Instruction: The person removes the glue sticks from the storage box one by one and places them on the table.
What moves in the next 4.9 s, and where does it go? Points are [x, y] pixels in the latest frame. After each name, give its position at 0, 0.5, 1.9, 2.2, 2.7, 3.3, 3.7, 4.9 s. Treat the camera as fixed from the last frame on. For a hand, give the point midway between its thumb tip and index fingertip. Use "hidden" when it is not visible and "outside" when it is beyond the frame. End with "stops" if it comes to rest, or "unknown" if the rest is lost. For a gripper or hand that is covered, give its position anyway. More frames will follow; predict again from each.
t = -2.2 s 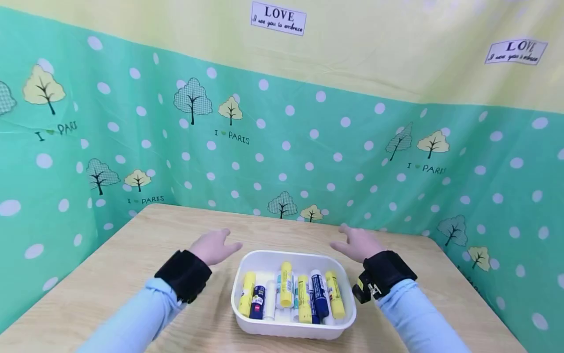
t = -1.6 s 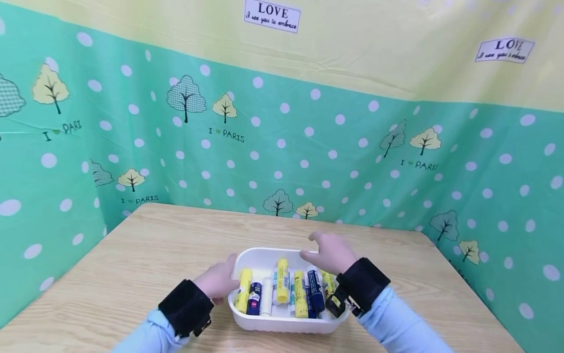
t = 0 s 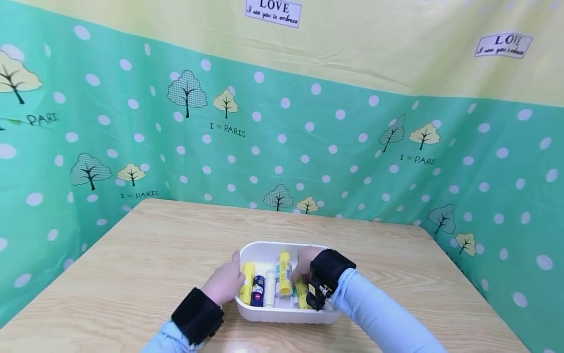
yellow glue stick: [302, 291] [301, 290] [335, 255] [365, 260] [363, 280] [353, 285] [354, 290] [352, 290]
right hand: [291, 281] [292, 282] [329, 235] [360, 240] [359, 269] [342, 274] stops

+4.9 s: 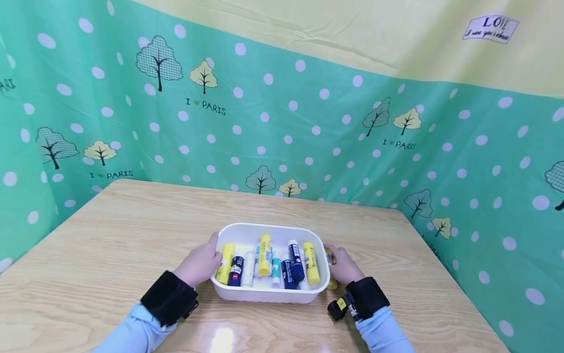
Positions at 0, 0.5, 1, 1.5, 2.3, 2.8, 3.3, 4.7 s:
right hand: [319, 257] [326, 251] [341, 238] [292, 216] [284, 252] [284, 254] [282, 252] [275, 243]

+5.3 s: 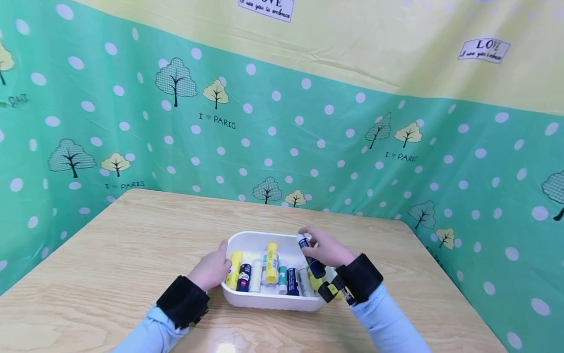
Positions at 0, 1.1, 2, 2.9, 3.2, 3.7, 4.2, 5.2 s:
dark blue glue stick with white end: [311, 256] [353, 272] [347, 278] [345, 278] [345, 278] [344, 278] [338, 272] [338, 272]
right hand: [297, 244] [345, 257] [342, 265] [340, 265] [340, 265] [341, 265] [344, 253] [280, 218]

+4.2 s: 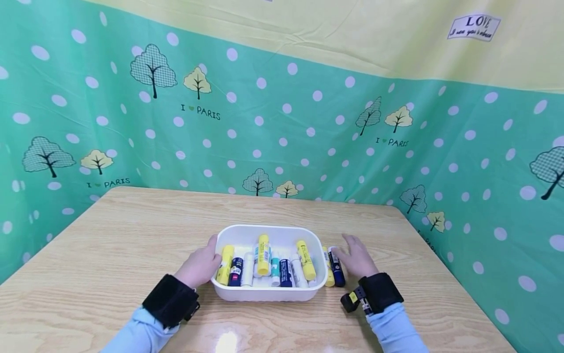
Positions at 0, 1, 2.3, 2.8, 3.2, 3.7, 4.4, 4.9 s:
right hand: [336, 242] [269, 211] [251, 246] [251, 248] stops

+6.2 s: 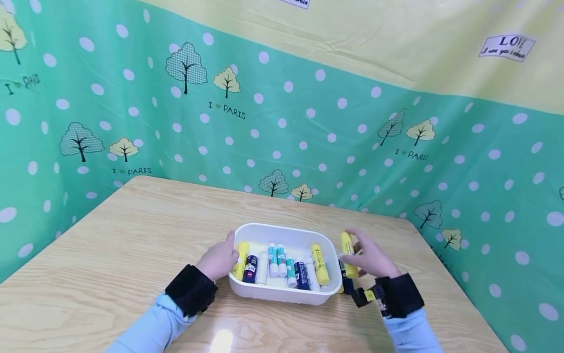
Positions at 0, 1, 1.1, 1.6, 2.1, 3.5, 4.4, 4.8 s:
yellow glue stick: [349, 255] [361, 269] [360, 270] [360, 274] [360, 273] [355, 273] stops
right hand: [341, 244] [355, 260] [355, 261] [354, 266] [353, 264] [350, 261] [352, 253] [348, 236]

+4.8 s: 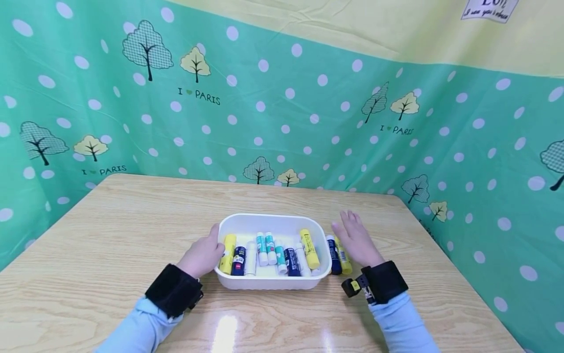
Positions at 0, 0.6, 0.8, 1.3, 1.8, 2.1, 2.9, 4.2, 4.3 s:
yellow glue stick: [309, 249] [309, 249] [309, 249] [309, 249] [309, 249] [307, 248] [307, 248] [305, 241] [306, 237]
right hand: [336, 218] [300, 200] [280, 201] [278, 224] [292, 232] [294, 244] [295, 244] [290, 234] [291, 231]

